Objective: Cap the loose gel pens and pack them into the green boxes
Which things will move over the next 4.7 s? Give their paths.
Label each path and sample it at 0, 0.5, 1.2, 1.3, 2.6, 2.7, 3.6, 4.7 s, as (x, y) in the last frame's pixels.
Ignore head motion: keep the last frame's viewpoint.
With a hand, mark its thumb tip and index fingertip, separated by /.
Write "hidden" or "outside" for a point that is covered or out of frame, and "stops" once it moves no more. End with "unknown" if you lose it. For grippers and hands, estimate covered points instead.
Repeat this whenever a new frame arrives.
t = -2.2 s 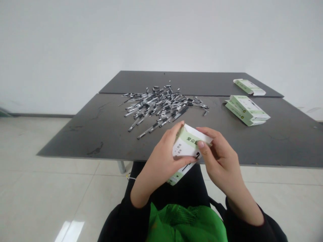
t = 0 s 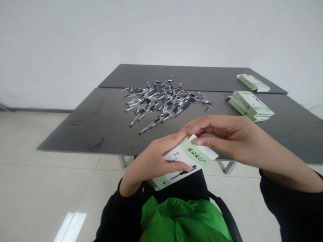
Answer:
green and white pen box: (180, 164) (173, 156) (185, 147) (194, 145) (302, 120) (295, 120) (182, 117) (192, 134)
left hand: (194, 171)/(194, 132) (183, 152)/(173, 117) (188, 136)/(178, 121) (192, 128)/(183, 114) (195, 139)/(198, 141) (195, 138)/(198, 140) (209, 120)/(178, 99) (194, 148)/(183, 111)
right hand: (196, 144)/(187, 138) (195, 148)/(185, 124) (193, 160)/(202, 130) (196, 160)/(206, 129) (312, 108)/(306, 109) unknown

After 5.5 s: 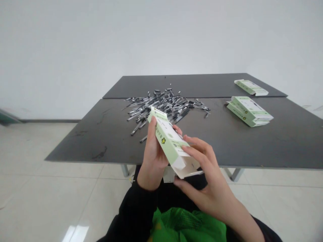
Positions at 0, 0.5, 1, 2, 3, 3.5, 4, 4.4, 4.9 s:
green and white pen box: (173, 143) (163, 143) (164, 147) (141, 138) (142, 137) (143, 142) (160, 139) (183, 135) (183, 135)
left hand: (157, 113)/(176, 125) (140, 123)/(161, 125) (140, 122)/(163, 121) (117, 135)/(141, 117) (138, 144)/(142, 123) (139, 137)/(151, 126) (157, 137)/(165, 127) (179, 131)/(192, 126) (179, 130)/(190, 127)
right hand: (181, 177)/(182, 147) (194, 163)/(192, 147) (184, 161)/(189, 158) (174, 159)/(178, 146) (180, 147)/(176, 132) (169, 167)/(184, 134) (179, 186)/(201, 137) (199, 174)/(222, 135) (210, 172)/(213, 154)

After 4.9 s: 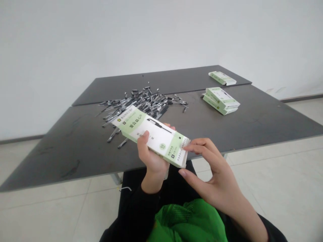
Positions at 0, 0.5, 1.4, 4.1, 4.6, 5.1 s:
green and white pen box: (153, 135) (144, 139) (131, 146) (228, 96) stops
green and white pen box: (222, 78) (222, 78) (222, 78) (220, 76) (232, 49) (212, 84)
left hand: (147, 130)/(160, 125) (140, 136)/(149, 127) (129, 146)/(132, 132) unknown
right hand: (183, 168)/(183, 150) (183, 164)/(175, 150) (172, 170)/(167, 152) (222, 83)/(232, 80) (243, 54)/(249, 62) unknown

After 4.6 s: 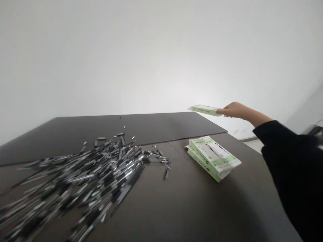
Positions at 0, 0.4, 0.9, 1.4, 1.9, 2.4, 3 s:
green and white pen box: (207, 110) (201, 145) hidden hidden hidden hidden hidden

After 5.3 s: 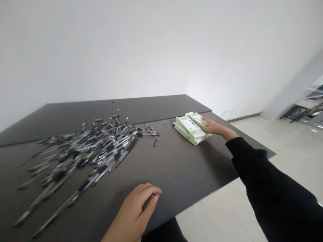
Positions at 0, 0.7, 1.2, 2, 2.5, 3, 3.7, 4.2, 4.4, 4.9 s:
green and white pen box: (199, 126) (213, 121) (214, 123) (211, 126) (209, 128) stops
stack of two green pen boxes: (190, 131) (190, 131) (190, 131) (201, 123) (201, 124) (197, 126) stops
clear gel pen barrel with black grip: hidden hidden hidden hidden hidden hidden (36, 202) (106, 175) (90, 171) (18, 137)
left hand: (156, 194)/(162, 198) (155, 193)/(162, 195) (155, 192)/(162, 194) (156, 192)/(163, 194) (158, 195)/(165, 196) (57, 206)/(60, 202) (42, 208)/(59, 186) (96, 190)/(109, 182) (92, 176)/(96, 180) (30, 141)/(30, 153)

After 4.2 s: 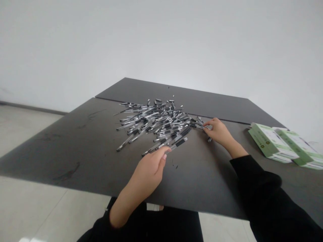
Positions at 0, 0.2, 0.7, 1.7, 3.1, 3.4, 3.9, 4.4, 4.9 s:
clear gel pen barrel with black grip: (171, 148) (164, 139) (127, 96) (134, 106) (164, 135) (164, 137) (164, 139) (160, 137) (159, 139)
left hand: (164, 155)/(170, 153) (165, 144)/(167, 148) (130, 101)/(129, 110) (136, 107)/(135, 113) (166, 137)/(169, 143) (166, 139)/(170, 144) (165, 142)/(169, 147) (165, 136)/(166, 140) (166, 141)/(166, 145)
right hand: (205, 128)/(202, 127) (207, 126)/(204, 124) (189, 119)/(184, 121) (156, 127)/(156, 131) (207, 105)/(207, 110) (204, 107)/(205, 112) (202, 109)/(204, 113) (187, 121)/(184, 111) (218, 137)/(211, 135)

